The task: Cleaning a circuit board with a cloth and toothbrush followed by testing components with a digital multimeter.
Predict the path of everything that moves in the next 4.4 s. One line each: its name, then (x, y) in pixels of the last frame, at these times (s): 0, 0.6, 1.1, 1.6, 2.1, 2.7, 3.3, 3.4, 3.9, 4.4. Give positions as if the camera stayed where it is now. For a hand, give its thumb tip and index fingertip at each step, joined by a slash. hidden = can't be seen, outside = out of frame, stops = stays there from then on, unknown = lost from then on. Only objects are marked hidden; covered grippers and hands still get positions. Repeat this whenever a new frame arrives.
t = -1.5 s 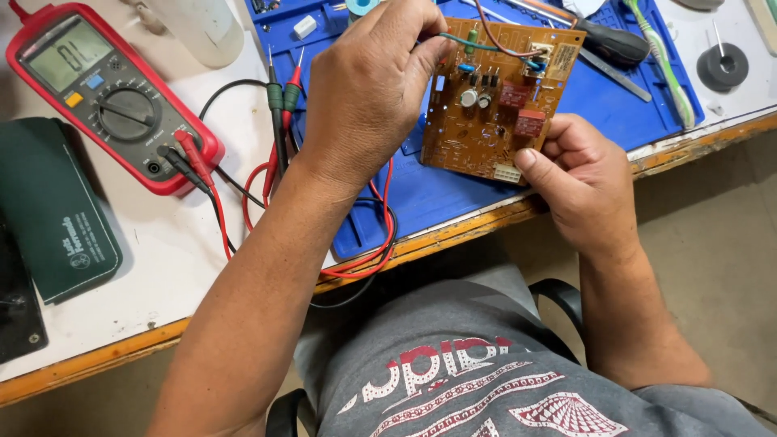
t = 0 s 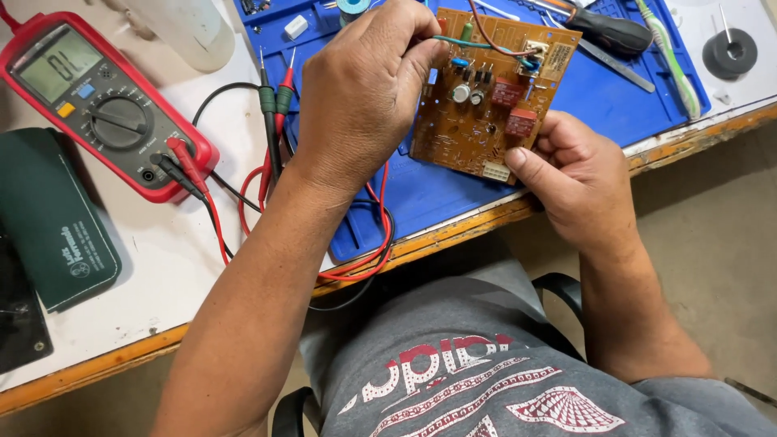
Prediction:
brown and green circuit board with wires: (492, 97) (479, 128) (545, 133) (488, 117) (474, 103) (465, 116) stops
left hand: (439, 44)/(427, 43) (456, 63)/(455, 48) (536, 62)/(542, 50) (509, 200)/(494, 147) (502, 163)/(485, 132) (513, 181)/(499, 132) (531, 243)/(525, 214) (515, 311)/(511, 288) (310, 337)/(305, 344) (324, 325)/(320, 331)
right hand: (509, 151)/(508, 132) (503, 177)/(523, 184) (539, 150)/(543, 126) (529, 149)/(533, 114) (530, 152)/(531, 119) (529, 155)/(528, 140) (528, 156)/(525, 139) (530, 157)/(527, 140) (534, 148)/(529, 135) (533, 148)/(529, 136)

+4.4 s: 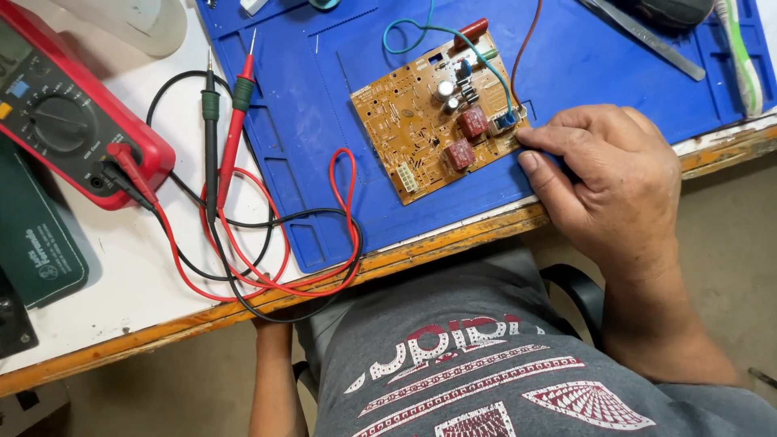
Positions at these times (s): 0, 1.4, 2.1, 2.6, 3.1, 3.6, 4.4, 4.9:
brown and green circuit board with wires: (439, 114) (439, 114) (511, 92) (461, 100) (459, 107) (466, 105) (454, 102) (451, 103)
left hand: (324, 298)/(321, 302) (378, 326)/(376, 323) (507, 78)/(490, 73) (393, 155)/(397, 153) (371, 170)/(401, 155) (366, 171)/(389, 160) (398, 158)/(389, 161) (382, 160)/(387, 161)
right hand: (527, 146)/(525, 131) (527, 155)/(529, 129) (523, 158)/(527, 99) (477, 165)/(475, 119) (469, 173)/(482, 98) (470, 181)/(497, 78) (477, 165)/(485, 85) (468, 167)/(485, 86)

